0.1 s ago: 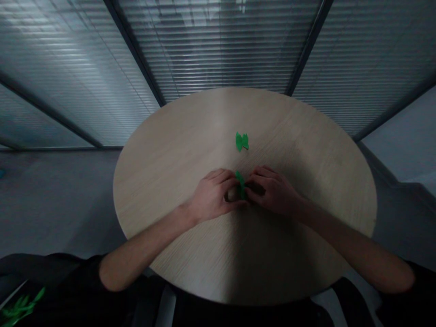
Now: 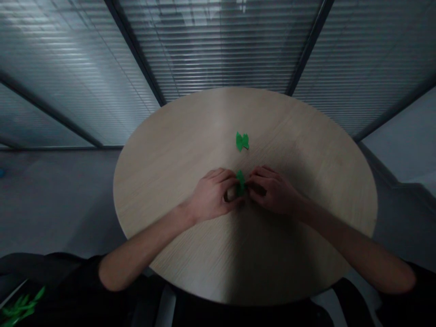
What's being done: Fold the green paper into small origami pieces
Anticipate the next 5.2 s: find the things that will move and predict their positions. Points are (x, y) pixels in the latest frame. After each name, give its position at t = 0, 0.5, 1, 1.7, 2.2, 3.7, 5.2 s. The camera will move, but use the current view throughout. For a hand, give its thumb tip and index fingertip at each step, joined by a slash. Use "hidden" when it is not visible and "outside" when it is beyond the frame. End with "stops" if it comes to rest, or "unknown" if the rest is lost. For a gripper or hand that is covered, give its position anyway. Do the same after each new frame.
left hand: (242, 199)/(238, 188) (238, 193)/(244, 187) (238, 191)/(241, 187) (234, 187)/(236, 188) (235, 186)/(234, 187) (234, 185)/(234, 187) (232, 183)/(232, 182)
right hand: (250, 189)/(245, 189) (248, 187)/(242, 186) (245, 189)/(242, 187) (244, 187)/(243, 189) (244, 187)/(243, 188) (244, 184)/(246, 186) (243, 184)/(249, 177)

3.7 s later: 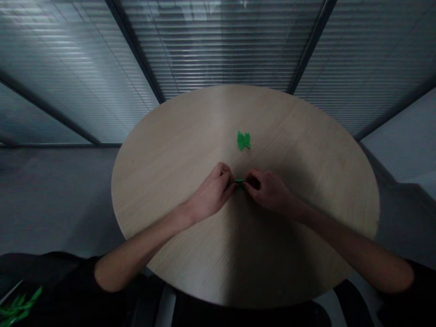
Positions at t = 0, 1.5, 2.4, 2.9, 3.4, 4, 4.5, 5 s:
left hand: (235, 185)/(235, 187) (233, 182)/(233, 181) (238, 185)/(238, 182) (244, 186)/(243, 180) (242, 184)/(238, 178) (241, 185)/(240, 180) (241, 193)/(240, 189) (241, 190)/(238, 190)
right hand: (245, 184)/(247, 185) (244, 183)/(250, 177) (247, 185)/(243, 181) (246, 186)/(244, 183) (247, 183)/(248, 189) (248, 184)/(251, 190) (248, 189)/(245, 189) (247, 189)/(247, 191)

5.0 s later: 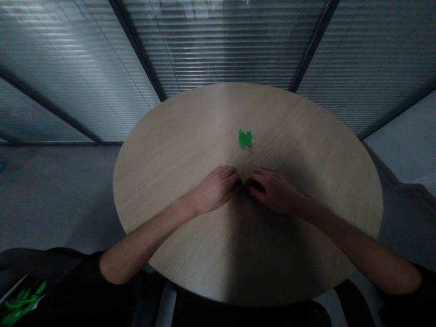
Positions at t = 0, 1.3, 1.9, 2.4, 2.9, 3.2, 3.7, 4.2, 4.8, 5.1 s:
narrow folded green paper: (243, 184) (243, 183) (244, 183) (245, 182) (245, 182) (246, 180) (246, 180) (247, 178) (250, 178) (254, 178)
left hand: (242, 188)/(239, 188) (239, 185)/(234, 190) (239, 185)/(235, 187) (238, 186)/(244, 186) (241, 186)/(244, 185) (243, 182)/(244, 180) (243, 182)/(243, 180) (246, 182)/(247, 180) (244, 183)/(250, 177) (242, 188)/(254, 180)
right hand: (248, 188)/(248, 189) (251, 185)/(250, 184) (251, 185)/(250, 184) (250, 185)/(248, 178) (249, 184)/(246, 185) (252, 180)/(249, 182) (250, 183)/(247, 179) (250, 178)/(250, 178) (251, 180)/(250, 183) (252, 183)/(250, 186)

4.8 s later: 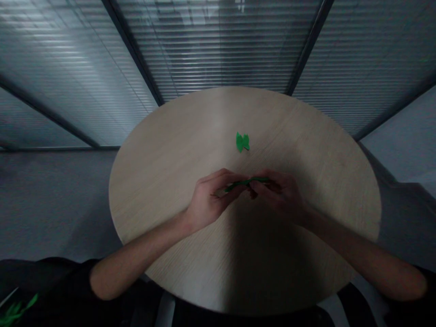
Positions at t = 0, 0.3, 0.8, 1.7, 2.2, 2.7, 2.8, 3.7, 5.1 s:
left hand: (243, 187)/(248, 181) (240, 192)/(252, 184) (247, 197)/(253, 186) (246, 184)/(245, 183) (247, 186)/(246, 186) (246, 182)/(245, 185) (246, 183)/(244, 185) (246, 183)/(243, 188) (242, 179)/(240, 185)

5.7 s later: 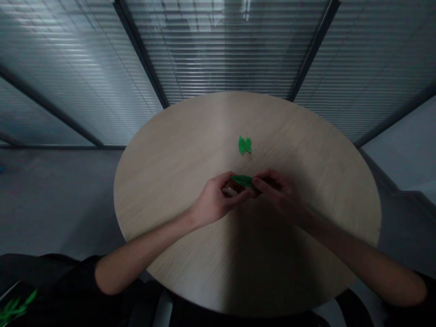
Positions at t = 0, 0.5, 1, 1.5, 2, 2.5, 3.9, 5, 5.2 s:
left hand: (254, 193)/(247, 189) (249, 187)/(246, 191) (248, 184)/(246, 187) (246, 183)/(246, 182) (246, 185)/(243, 185) (246, 184)/(243, 184) (246, 188)/(247, 187) stops
right hand: (252, 180)/(252, 185) (251, 186)/(250, 191) (249, 184)/(248, 188) (251, 181)/(247, 187) (251, 180)/(246, 186) (251, 179)/(246, 187) (250, 189)/(247, 183) (250, 192)/(249, 187) (250, 192)/(250, 187)

